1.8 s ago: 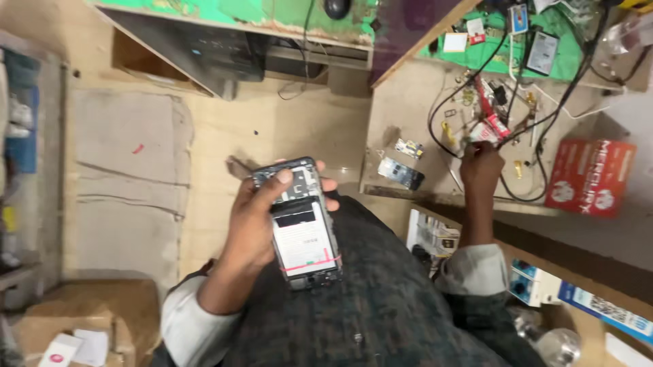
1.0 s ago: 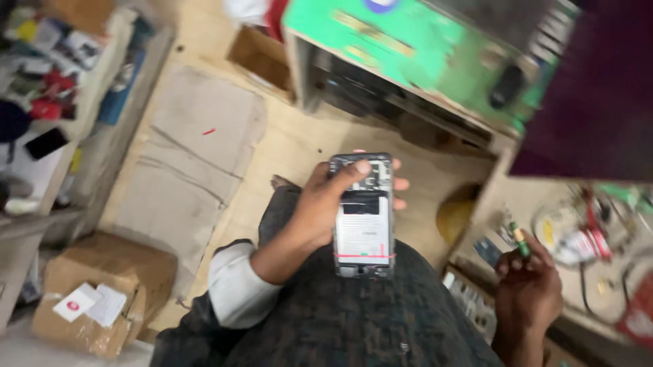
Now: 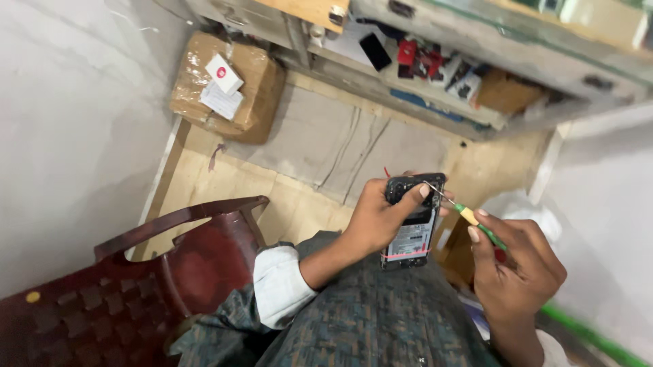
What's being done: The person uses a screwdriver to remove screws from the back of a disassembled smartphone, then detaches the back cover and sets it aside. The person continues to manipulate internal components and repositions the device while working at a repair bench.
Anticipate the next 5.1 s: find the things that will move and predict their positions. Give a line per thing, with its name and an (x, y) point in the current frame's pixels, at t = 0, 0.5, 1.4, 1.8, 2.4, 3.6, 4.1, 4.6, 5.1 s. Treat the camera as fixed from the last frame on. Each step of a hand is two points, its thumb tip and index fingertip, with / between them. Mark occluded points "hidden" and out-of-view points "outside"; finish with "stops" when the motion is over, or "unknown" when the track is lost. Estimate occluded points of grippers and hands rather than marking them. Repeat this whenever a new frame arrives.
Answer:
disassembled smartphone: (412, 220) (505, 63) outside outside outside outside outside outside outside
green and yellow screwdriver: (469, 216) (573, 28) outside outside outside outside outside outside outside
left hand: (427, 188)/(443, 190) (513, 17)/(526, 23) outside outside outside outside outside outside outside
right hand: (474, 226)/(486, 211) (583, 38)/(594, 11) outside outside outside outside outside outside outside

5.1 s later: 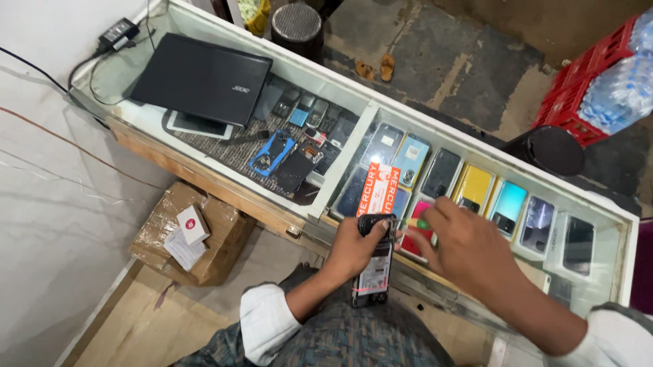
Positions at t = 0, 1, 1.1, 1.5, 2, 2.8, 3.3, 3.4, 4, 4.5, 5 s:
disassembled smartphone: (374, 260) (389, 257) (390, 258) (401, 265) (391, 268) (270, 194) (253, 185) (254, 183) (312, 194) (354, 211) (373, 223)
green and yellow screwdriver: (416, 222) (431, 219) (429, 221) (458, 222) (389, 197) (330, 175) (309, 169) (309, 169) (325, 178) (370, 195) (399, 203)
left hand: (386, 221)/(396, 228) (397, 219)/(406, 224) (399, 220)/(407, 224) (408, 227)/(414, 232) (390, 232)/(400, 231) (266, 165)/(277, 166) (246, 160)/(260, 154) (249, 157)/(262, 151) (312, 168)/(325, 160) (355, 185)/(365, 186) (376, 195)/(386, 193)
right hand: (409, 237)/(428, 229) (436, 230)/(432, 217) (433, 222)/(447, 223) (451, 235)/(455, 214) outside/(545, 363) (325, 177)/(327, 170) (308, 171)/(309, 166) (309, 171)/(310, 165) (322, 180)/(317, 166) (369, 198)/(362, 178) (385, 205)/(388, 192)

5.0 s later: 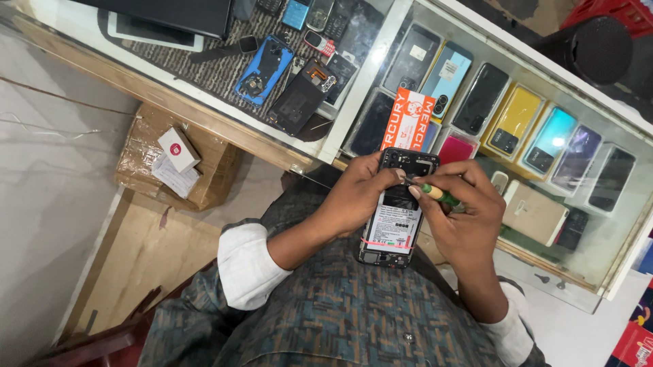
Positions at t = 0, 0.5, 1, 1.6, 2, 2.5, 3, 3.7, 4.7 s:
disassembled smartphone: (398, 208) (398, 208) (381, 187) (384, 187) (383, 191) (385, 196) (383, 203) (387, 209) (373, 205)
green and yellow screwdriver: (435, 193) (451, 184) (457, 203) (430, 210) (430, 214) (431, 222) (433, 231) (432, 236) (416, 222)
left hand: (403, 173)/(415, 169) (407, 187)/(413, 171) (386, 168)/(397, 145) (388, 177)/(404, 138) (385, 183)/(399, 142) (388, 192)/(401, 152) (387, 194)/(403, 158) (390, 201)/(403, 164) (373, 194)/(383, 160)
right hand: (416, 192)/(423, 178) (427, 187)/(443, 175) (453, 206)/(471, 197) (435, 222)/(445, 208) (434, 227)/(445, 215) (438, 235)/(446, 223) (438, 240)/(450, 229) (438, 250)/(448, 239) (414, 225)/(431, 222)

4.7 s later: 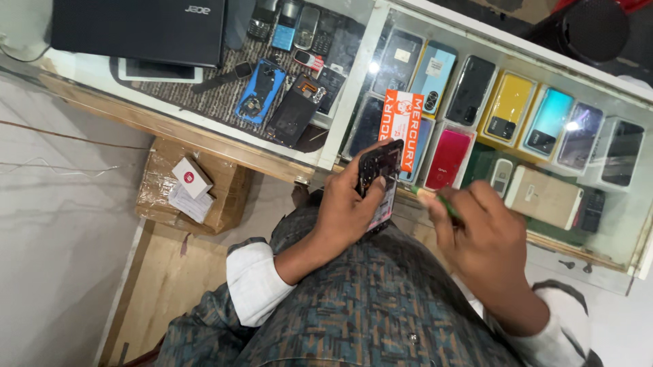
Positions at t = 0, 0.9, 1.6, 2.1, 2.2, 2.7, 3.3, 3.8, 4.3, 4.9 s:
disassembled smartphone: (382, 189) (376, 189) (355, 184) (331, 172) (328, 171) (267, 167) (291, 166) (355, 258) outside outside
green and yellow screwdriver: (425, 195) (415, 194) (386, 184) (351, 164) (349, 159) (364, 114) (342, 104) (351, 136) hidden hidden
left hand: (381, 178)/(386, 142) (375, 177)/(378, 143) (355, 169)/(355, 139) (331, 154)/(331, 126) (329, 156)/(330, 130) (257, 140)/(256, 124) (291, 143)/(301, 127) (371, 238)/(384, 222) outside outside
right hand: (426, 201)/(442, 196) (413, 199)/(421, 191) (385, 194)/(392, 179) (356, 184)/(362, 165) (354, 167)/(359, 163) (369, 123)/(372, 103) (350, 132)/(354, 122) (390, 248)/(391, 244) outside outside

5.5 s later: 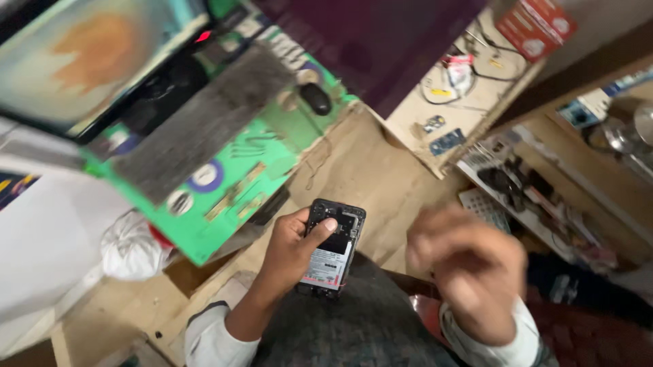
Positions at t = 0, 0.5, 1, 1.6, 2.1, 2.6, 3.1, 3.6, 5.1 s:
disassembled smartphone: (331, 249) (406, 187) (464, 199) (487, 183) (484, 167) (423, 217) (319, 354) outside outside
green rubber band: hidden hidden hidden hidden (501, 46) (407, 141) (340, 290) outside outside
left hand: (332, 224)/(339, 224) (401, 164)/(402, 161) (450, 182)/(449, 181) (473, 163)/(470, 159) (476, 144)/(469, 135) (420, 196)/(391, 167) (301, 350)/(294, 335) outside outside

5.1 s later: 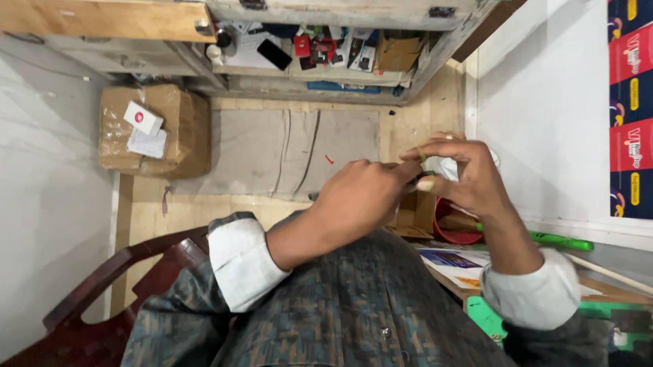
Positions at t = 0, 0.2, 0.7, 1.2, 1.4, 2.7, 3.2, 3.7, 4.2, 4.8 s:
disassembled smartphone: (410, 181) (397, 179) (342, 210) (310, 181) (285, 161) (185, 63) outside outside outside outside
green rubber band: (421, 159) (403, 173) (370, 194) (329, 152) (299, 133) (191, 33) outside outside outside outside
left hand: (399, 190)/(411, 171) (381, 195)/(389, 177) (361, 198)/(355, 193) (320, 157)/(322, 147) (282, 128)/(294, 133) (167, 28)/(183, 28) outside outside outside outside
right hand: (424, 184)/(411, 157) (406, 189)/(398, 172) (383, 190)/(375, 192) (356, 166)/(350, 145) (325, 143)/(321, 122) (219, 37)/(221, 25) outside outside outside outside

